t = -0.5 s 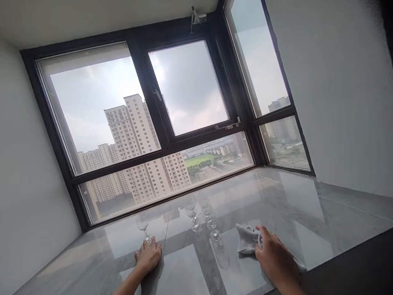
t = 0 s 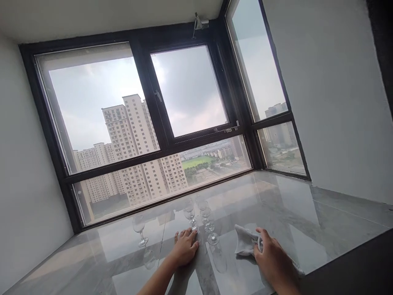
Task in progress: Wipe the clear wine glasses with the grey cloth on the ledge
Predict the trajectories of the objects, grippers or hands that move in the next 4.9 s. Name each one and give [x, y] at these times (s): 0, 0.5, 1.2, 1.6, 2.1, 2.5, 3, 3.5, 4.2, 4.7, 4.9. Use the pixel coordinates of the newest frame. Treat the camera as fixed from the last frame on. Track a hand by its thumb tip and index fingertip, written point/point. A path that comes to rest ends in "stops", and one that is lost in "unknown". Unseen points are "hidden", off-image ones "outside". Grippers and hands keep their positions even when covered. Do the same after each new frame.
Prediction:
clear wine glass: [191, 216] [152, 237] [133, 243] stops
clear wine glass: [211, 229] [211, 229] [211, 229] [210, 232] [132, 265] [124, 264] stops
clear wine glass: [206, 216] [206, 216] [206, 216] [206, 216] [206, 216] [206, 216] [205, 215] [186, 225] [153, 225] stops
left hand: [196, 242]/[196, 231] [158, 271]/[160, 255] [194, 261]/[198, 245] [218, 259]/[217, 240] [143, 292]/[145, 273] unknown

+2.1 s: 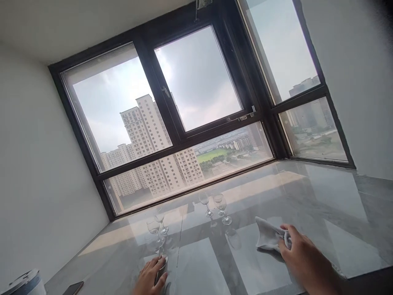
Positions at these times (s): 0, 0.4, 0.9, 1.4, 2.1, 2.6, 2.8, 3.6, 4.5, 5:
clear wine glass: [222, 210] [222, 210] [222, 207] [203, 216] [172, 215] stops
clear wine glass: [206, 203] [206, 203] [206, 203] [206, 203] [206, 203] [206, 203] [204, 202] [172, 223] stops
clear wine glass: [219, 202] [219, 202] [219, 202] [219, 202] [219, 202] [219, 202] [219, 202] [219, 202] [218, 204] [174, 238]

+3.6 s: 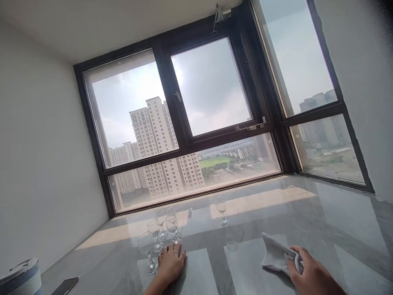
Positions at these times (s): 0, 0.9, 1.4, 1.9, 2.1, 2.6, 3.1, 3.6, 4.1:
grey cloth: [276, 254] [280, 254] [277, 256] [273, 254] [271, 253] [235, 241] [206, 231] [209, 231] [222, 229]
clear wine glass: [222, 211] [221, 213] [174, 243] [178, 239] [199, 232] [209, 229] [194, 220] [204, 234] [204, 234]
left hand: [183, 252]/[179, 243] [232, 234]/[230, 228] [184, 266]/[182, 253] [186, 259]/[190, 258] [207, 255]/[211, 262] [208, 243]/[212, 252] [199, 238]/[202, 236] [203, 251]/[206, 238] [196, 241]/[199, 239]
right hand: [291, 256]/[289, 249] [294, 258]/[290, 250] [289, 257]/[288, 251] [285, 255]/[291, 243] [282, 258]/[291, 243] unknown

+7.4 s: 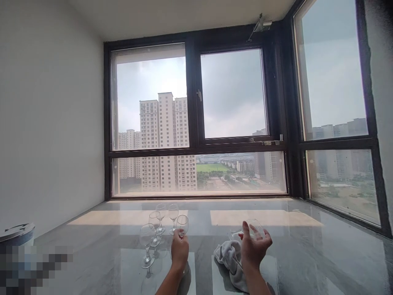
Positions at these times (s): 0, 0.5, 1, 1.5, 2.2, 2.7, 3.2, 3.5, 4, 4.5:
grey cloth: [230, 261] [230, 261] [230, 261] [230, 261] [214, 252] [211, 248] [210, 237] [218, 230] [204, 245] [203, 249]
clear wine glass: [182, 227] [185, 228] [186, 228] [188, 229] [186, 226] [194, 228] [206, 240] [207, 237] [187, 224] [184, 223]
clear wine glass: [252, 232] [247, 226] [241, 220] [241, 220] [235, 220] stops
left hand: [182, 236]/[183, 231] [184, 236]/[185, 232] [186, 237]/[187, 232] [187, 238]/[188, 232] [186, 238]/[187, 232] [191, 238]/[194, 238] [199, 248]/[203, 251] [199, 246]/[203, 249] [191, 226]/[195, 231] [189, 228]/[193, 228]
right hand: [244, 220]/[262, 226] [237, 219]/[258, 217] [234, 218]/[252, 215] [234, 219]/[250, 216] [216, 258]/[209, 237] [220, 255]/[211, 234] [216, 240]/[214, 217] [222, 234]/[224, 216] [211, 253]/[204, 229] [208, 256]/[202, 231]

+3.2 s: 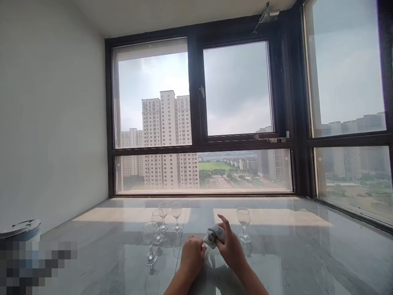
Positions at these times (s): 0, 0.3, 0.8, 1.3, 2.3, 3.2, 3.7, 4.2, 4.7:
grey cloth: [215, 236] [222, 229] [208, 244] [208, 249] [215, 262] stops
clear wine glass: [209, 238] [211, 236] [190, 222] [187, 221] [219, 227] [247, 227] stops
left hand: [203, 247]/[207, 250] [203, 245]/[207, 247] [195, 224]/[198, 229] [192, 226]/[197, 226] [215, 251]/[215, 241] [201, 236]/[202, 242] [186, 229]/[188, 224] [186, 229]/[187, 223] [165, 221]/[153, 217]
right hand: [220, 239]/[218, 216] [226, 233]/[228, 215] [216, 252]/[208, 227] [212, 255]/[206, 230] [217, 225]/[225, 215] [241, 224]/[258, 219] [242, 227]/[258, 221] [244, 231]/[260, 226] [242, 229]/[260, 224]

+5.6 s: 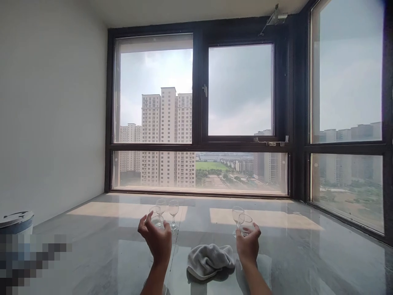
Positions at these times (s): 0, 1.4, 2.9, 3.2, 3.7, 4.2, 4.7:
grey cloth: [211, 261] [211, 261] [210, 241] [205, 249] [204, 252] [201, 253] [211, 264]
clear wine glass: [156, 226] [182, 227] [195, 224] [183, 223] [181, 221] [180, 218] [209, 230]
left hand: [163, 220]/[153, 211] [187, 230]/[179, 217] [201, 231]/[203, 237] [193, 224]/[195, 228] unknown
right hand: [239, 227]/[253, 222] [225, 232]/[225, 224] [217, 233]/[219, 218] [213, 246]/[209, 223] [211, 260]/[210, 229] [209, 250]/[211, 225] [207, 229]/[217, 212]

